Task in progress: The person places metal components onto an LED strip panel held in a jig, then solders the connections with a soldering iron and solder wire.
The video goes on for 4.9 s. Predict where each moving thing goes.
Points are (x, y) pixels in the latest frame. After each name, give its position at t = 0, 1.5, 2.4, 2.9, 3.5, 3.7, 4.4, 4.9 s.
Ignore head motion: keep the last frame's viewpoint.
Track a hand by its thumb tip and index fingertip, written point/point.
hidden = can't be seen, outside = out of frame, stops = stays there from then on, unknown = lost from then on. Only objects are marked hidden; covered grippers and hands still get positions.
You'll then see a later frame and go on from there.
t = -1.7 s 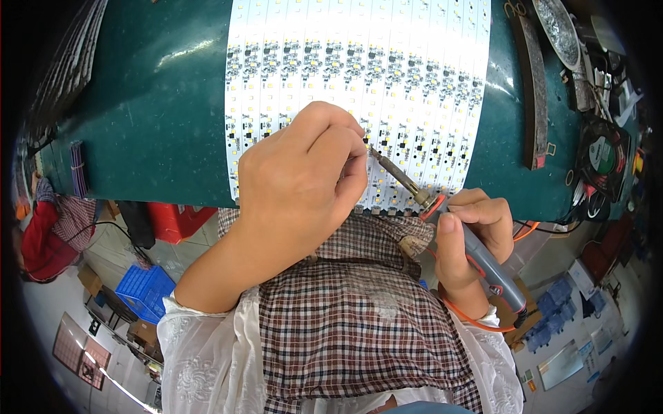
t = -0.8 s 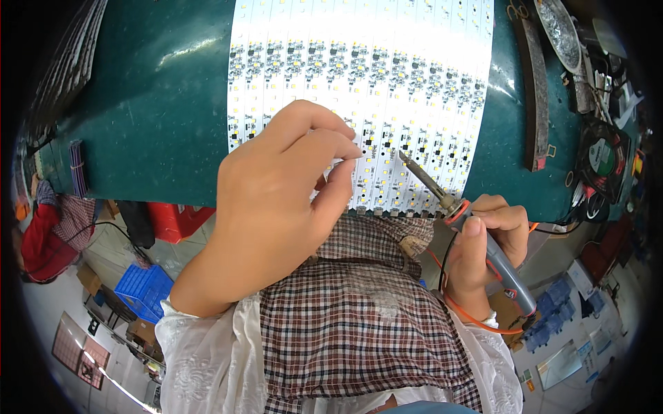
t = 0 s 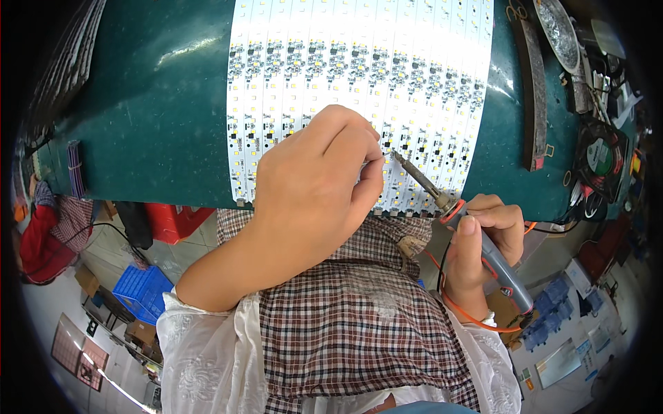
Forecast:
grey and orange soldering iron: (463, 221) (466, 223) (465, 225) (445, 222) (436, 219) (435, 219) (437, 221) (425, 218)
thin solder wire: (384, 154) (385, 153) (365, 153) (360, 154) (355, 150) (355, 151) (345, 152) (331, 151)
left hand: (365, 160)/(369, 158) (365, 158)/(368, 157) (347, 157)/(349, 156) (344, 162)/(341, 161) (339, 155)/(341, 156) (340, 155)/(342, 155) (320, 156)/(322, 154) (314, 159)/(314, 156)
right hand: (456, 218)/(475, 218) (461, 220)/(480, 218) (465, 221)/(482, 222) (431, 222)/(457, 217) (422, 217)/(448, 211) (421, 219)/(448, 212) (425, 221)/(450, 215) (412, 221)/(438, 212)

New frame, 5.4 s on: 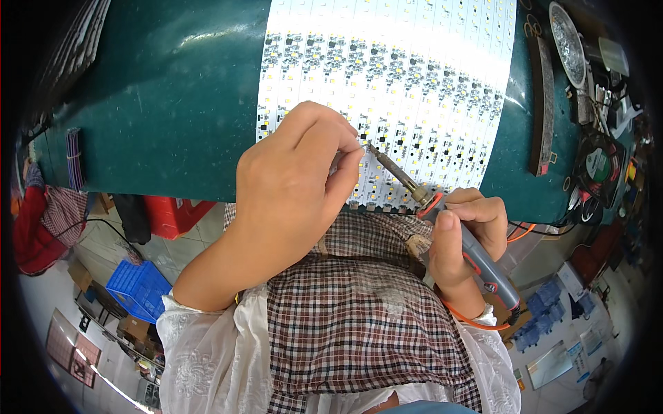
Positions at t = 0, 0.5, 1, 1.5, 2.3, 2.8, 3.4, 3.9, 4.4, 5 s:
grey and orange soldering iron: (442, 216) (443, 217) (448, 216) (447, 215) (452, 216) (432, 215) (432, 216) (436, 215) (418, 210) (418, 211)
thin solder wire: (363, 147) (365, 151) (347, 149) (363, 149) (342, 149) (345, 148) (347, 147) (323, 144) (329, 141) (330, 142)
left hand: (346, 156)/(343, 154) (350, 152)/(351, 151) (328, 156)/(330, 150) (345, 157)/(350, 155) (323, 154)/(327, 152) (329, 154)/(330, 152) (333, 154)/(328, 152) (307, 153)/(307, 147) (313, 148)/(313, 145) (313, 148)/(316, 145)
right hand: (431, 216)/(455, 210) (434, 219)/(456, 212) (441, 214)/(461, 209) (440, 215)/(460, 210) (449, 215)/(468, 211) (419, 216)/(446, 206) (420, 217)/(445, 209) (425, 218)/(451, 209) (403, 211)/(431, 202) (405, 211)/(432, 203)

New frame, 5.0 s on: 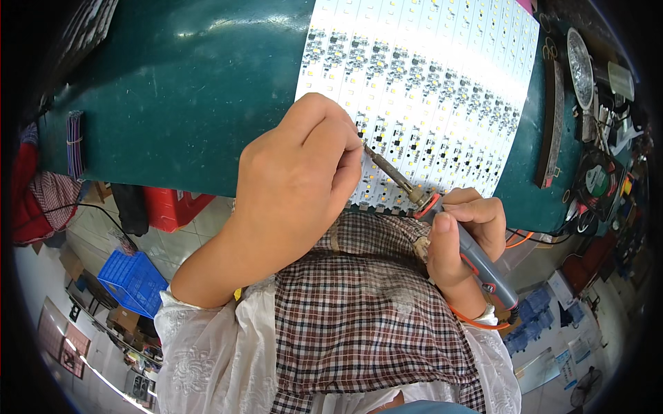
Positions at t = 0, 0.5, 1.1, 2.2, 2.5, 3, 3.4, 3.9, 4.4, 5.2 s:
grey and orange soldering iron: (439, 217) (451, 217) (427, 212) (438, 214) (421, 213) (415, 210) (415, 210) (416, 211) (416, 211) (399, 206)
thin solder wire: (362, 146) (341, 146) (343, 142) (322, 140) (321, 144) (322, 142) (323, 141) (325, 141) (325, 144) (306, 139)
left hand: (342, 150)/(348, 148) (319, 152)/(322, 146) (328, 146)/(329, 142) (296, 145)/(302, 139) (292, 147)/(295, 140) (303, 147)/(303, 143) (305, 146)/(303, 144) (309, 146)/(307, 143) (307, 150)/(307, 143) (291, 146)/(289, 141)
right hand: (427, 217)/(453, 210) (440, 218)/(464, 212) (413, 215)/(442, 205) (425, 218)/(451, 208) (409, 217)/(438, 206) (401, 212)/(430, 200) (404, 211)/(432, 200) (404, 214)/(431, 204) (407, 213)/(433, 204) (384, 210)/(413, 195)

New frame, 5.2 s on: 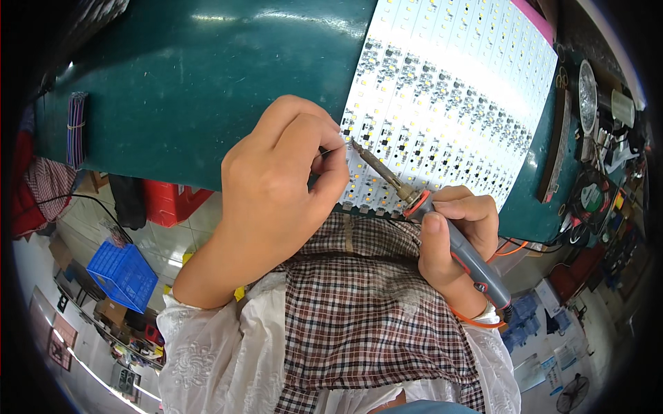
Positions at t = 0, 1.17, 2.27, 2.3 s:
grey and orange soldering iron: (429, 214) (431, 215) (452, 213) (458, 211)
thin solder wire: (346, 144) (343, 137) (339, 128) (337, 124)
left hand: (328, 149)/(330, 145) (318, 141)/(320, 134) (320, 133)/(317, 133) (315, 130)/(312, 129)
right hand: (415, 218)/(442, 205) (419, 221)/(446, 209) (449, 215)/(465, 208) (462, 215)/(473, 208)

